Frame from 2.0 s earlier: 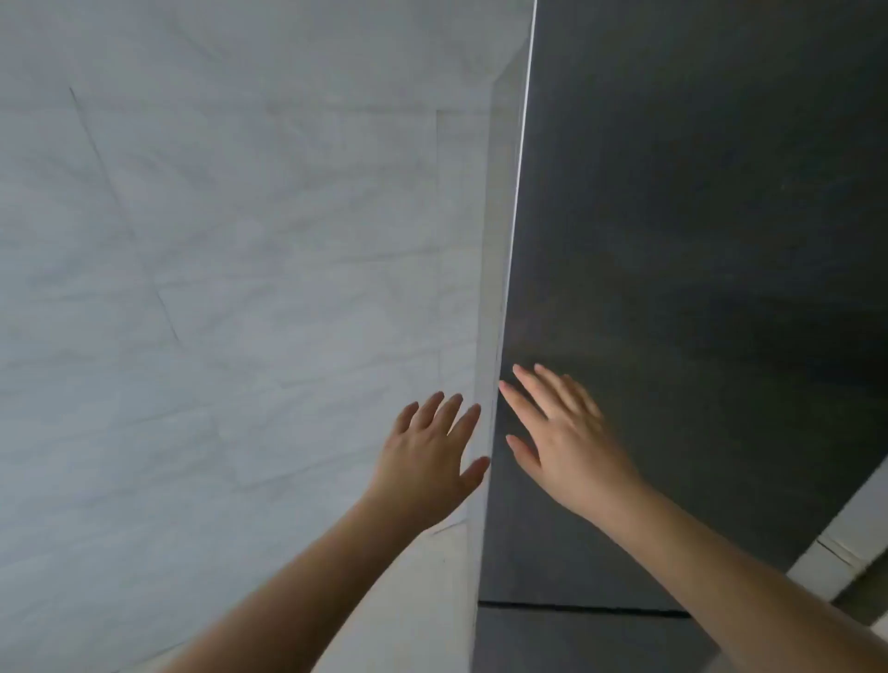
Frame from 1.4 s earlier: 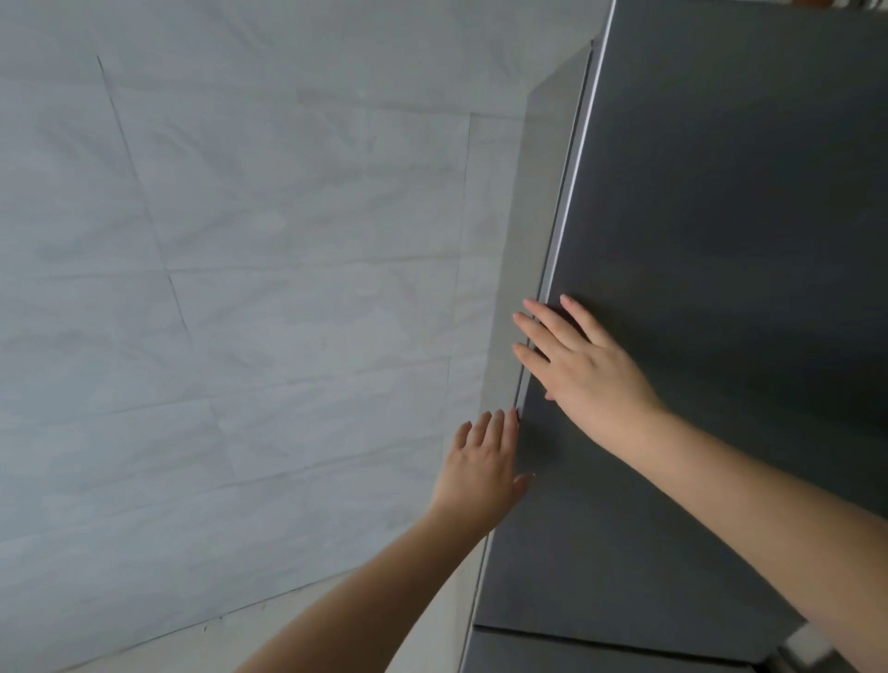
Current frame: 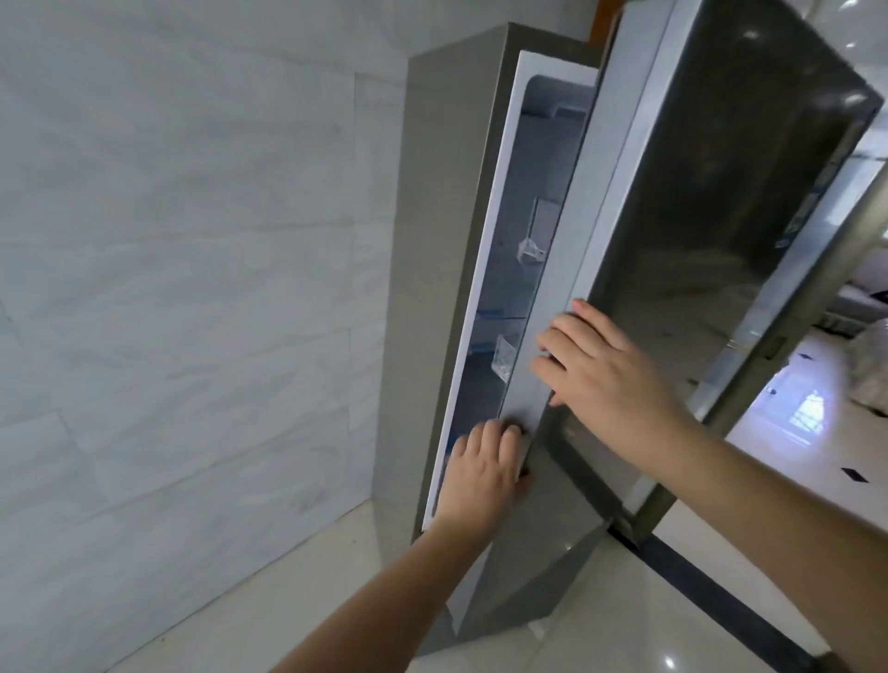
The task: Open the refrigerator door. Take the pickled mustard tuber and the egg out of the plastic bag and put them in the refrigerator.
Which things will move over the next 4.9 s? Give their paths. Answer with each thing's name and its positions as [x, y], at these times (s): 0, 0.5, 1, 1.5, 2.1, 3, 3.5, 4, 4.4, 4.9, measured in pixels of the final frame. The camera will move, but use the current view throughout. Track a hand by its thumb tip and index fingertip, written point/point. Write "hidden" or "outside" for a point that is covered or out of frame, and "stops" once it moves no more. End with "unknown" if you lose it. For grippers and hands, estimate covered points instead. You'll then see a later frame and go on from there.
gray upper refrigerator door: [666, 305] [717, 358] [825, 409] outside outside outside outside stops
left hand: [529, 479]/[513, 434] [558, 534]/[565, 501] [582, 505]/[588, 461] [730, 489]/[751, 439] [834, 478]/[878, 443] [847, 463]/outside outside outside outside unknown
right hand: [564, 380]/[558, 361] [670, 475]/[694, 461] [654, 495]/[668, 450] [846, 555]/[874, 529] outside outside outside outside outside unknown

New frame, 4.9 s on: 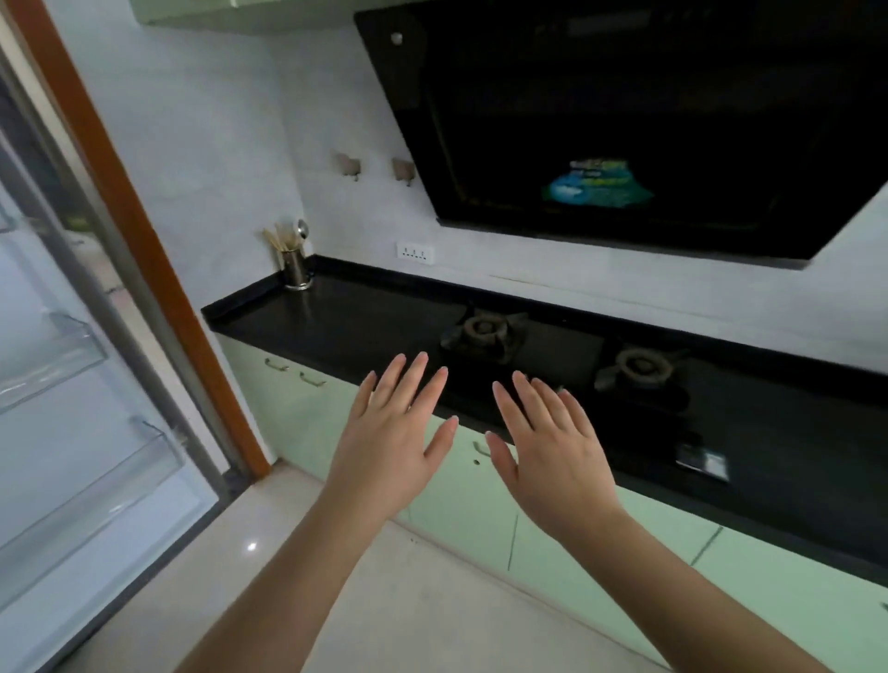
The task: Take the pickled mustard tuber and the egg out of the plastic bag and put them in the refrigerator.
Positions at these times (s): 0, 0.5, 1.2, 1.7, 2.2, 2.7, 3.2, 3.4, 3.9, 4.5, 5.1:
left hand: [454, 415]/[442, 369] [711, 440]/[690, 390] outside outside outside outside outside outside outside outside outside
right hand: [491, 433]/[506, 394] [768, 456]/[779, 421] outside outside outside outside outside outside outside outside outside

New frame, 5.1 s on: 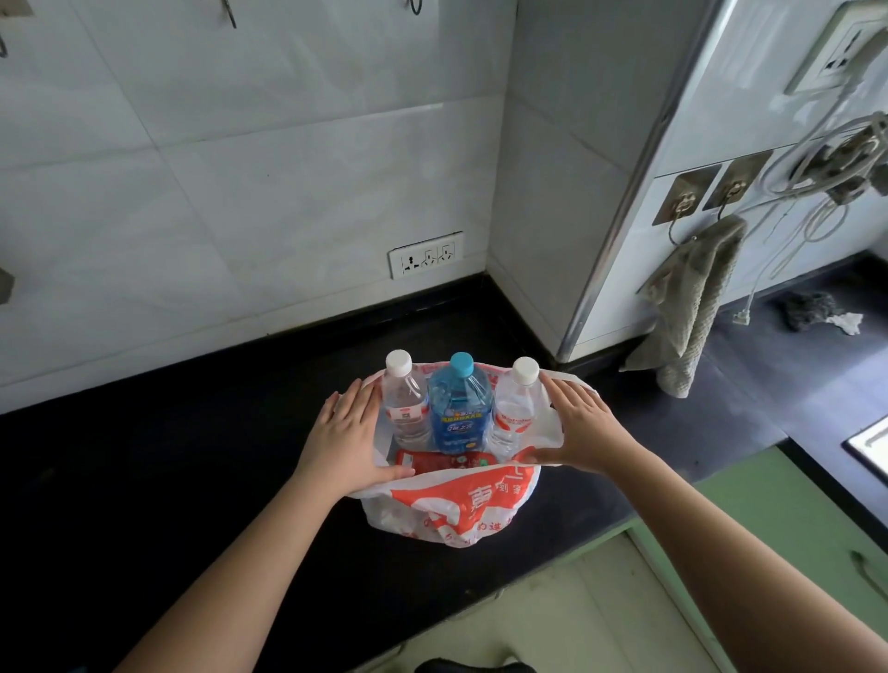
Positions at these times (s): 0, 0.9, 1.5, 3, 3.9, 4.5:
red pickled mustard tuber packet: [444, 461] [444, 461] [444, 461] [453, 464] [406, 443] [377, 474]
left hand: [417, 463]/[380, 377] [407, 471]/[412, 450] [423, 544]/[434, 513] [441, 505]/[441, 460] [395, 468]/[402, 463] [368, 484]/[374, 479]
right hand: [520, 454]/[537, 373] [553, 440]/[562, 423] [485, 530]/[487, 492] [487, 520]/[494, 507] [462, 489]/[465, 469] [467, 494]/[471, 462]

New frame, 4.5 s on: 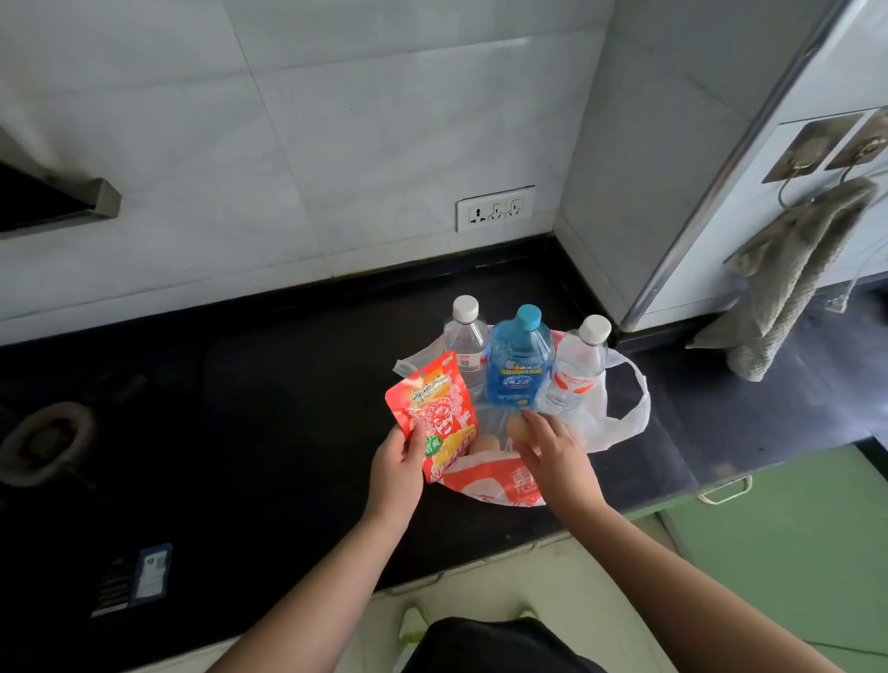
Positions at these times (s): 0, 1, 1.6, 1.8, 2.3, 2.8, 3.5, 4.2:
red pickled mustard tuber packet: [433, 415] [333, 441] [359, 550] [326, 650] outside hidden hidden hidden
pale brown egg: [520, 429] [478, 454] [503, 496] [471, 551] outside hidden hidden hidden
left hand: [427, 422]/[431, 419] [310, 448]/[326, 417] [345, 565]/[341, 529] outside/[300, 633] outside unknown
right hand: [518, 446]/[524, 417] [480, 457]/[477, 423] [518, 488]/[481, 472] [480, 541]/[440, 527] outside unknown

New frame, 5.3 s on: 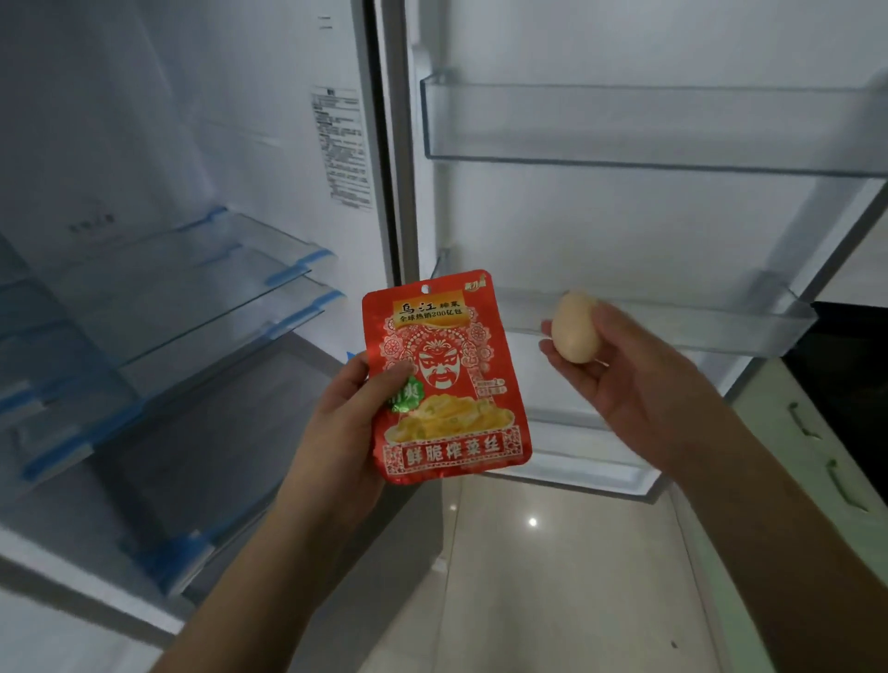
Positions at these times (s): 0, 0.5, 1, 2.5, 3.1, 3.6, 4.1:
red pickled mustard tuber packet: [445, 376] [477, 309] [457, 307] [364, 368] [259, 454] [226, 513] [216, 481]
pale brown egg: [577, 327] [583, 246] [553, 295] [539, 298] stops
left hand: [407, 368]/[411, 351] [451, 296]/[452, 289] [431, 293]/[433, 289] [341, 370]/[335, 365] [223, 463]/[223, 460] [207, 534]/[195, 521] [200, 502]/[173, 506]
right hand: [599, 309]/[571, 299] [571, 256]/[560, 227] [555, 303]/[537, 290] [435, 309]/[414, 287] [294, 430]/[288, 398] [254, 489]/[249, 464] [236, 454]/[231, 450]

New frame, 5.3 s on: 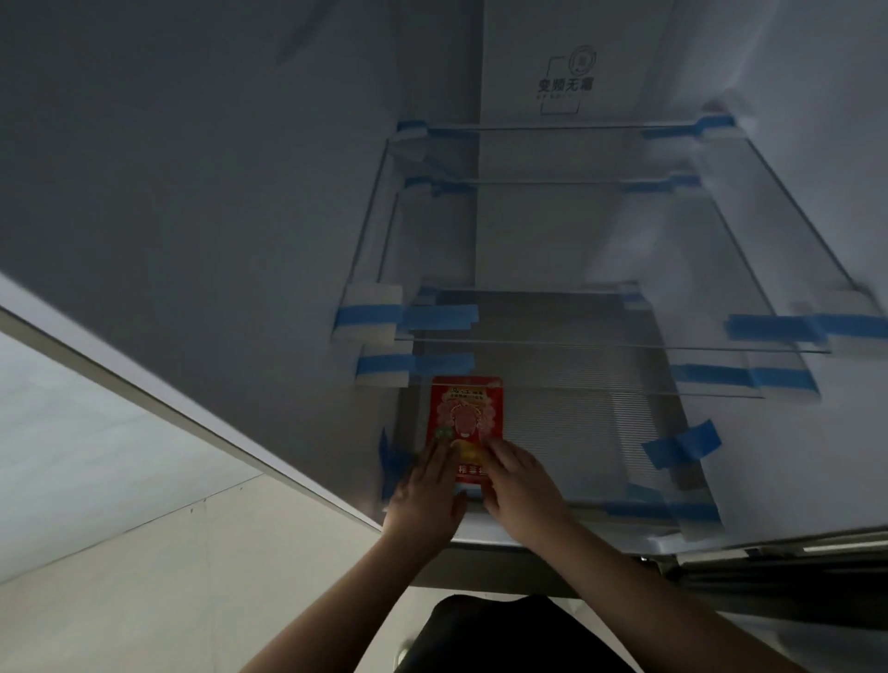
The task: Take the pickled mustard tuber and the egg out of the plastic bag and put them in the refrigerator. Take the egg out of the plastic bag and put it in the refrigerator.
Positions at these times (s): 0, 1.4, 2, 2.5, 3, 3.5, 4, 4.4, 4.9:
left hand: [464, 490]/[458, 439] [460, 566]/[449, 494] outside/[415, 634] outside outside outside unknown
right hand: [484, 498]/[476, 452] [478, 540]/[493, 476] outside/[523, 654] outside outside outside outside outside outside

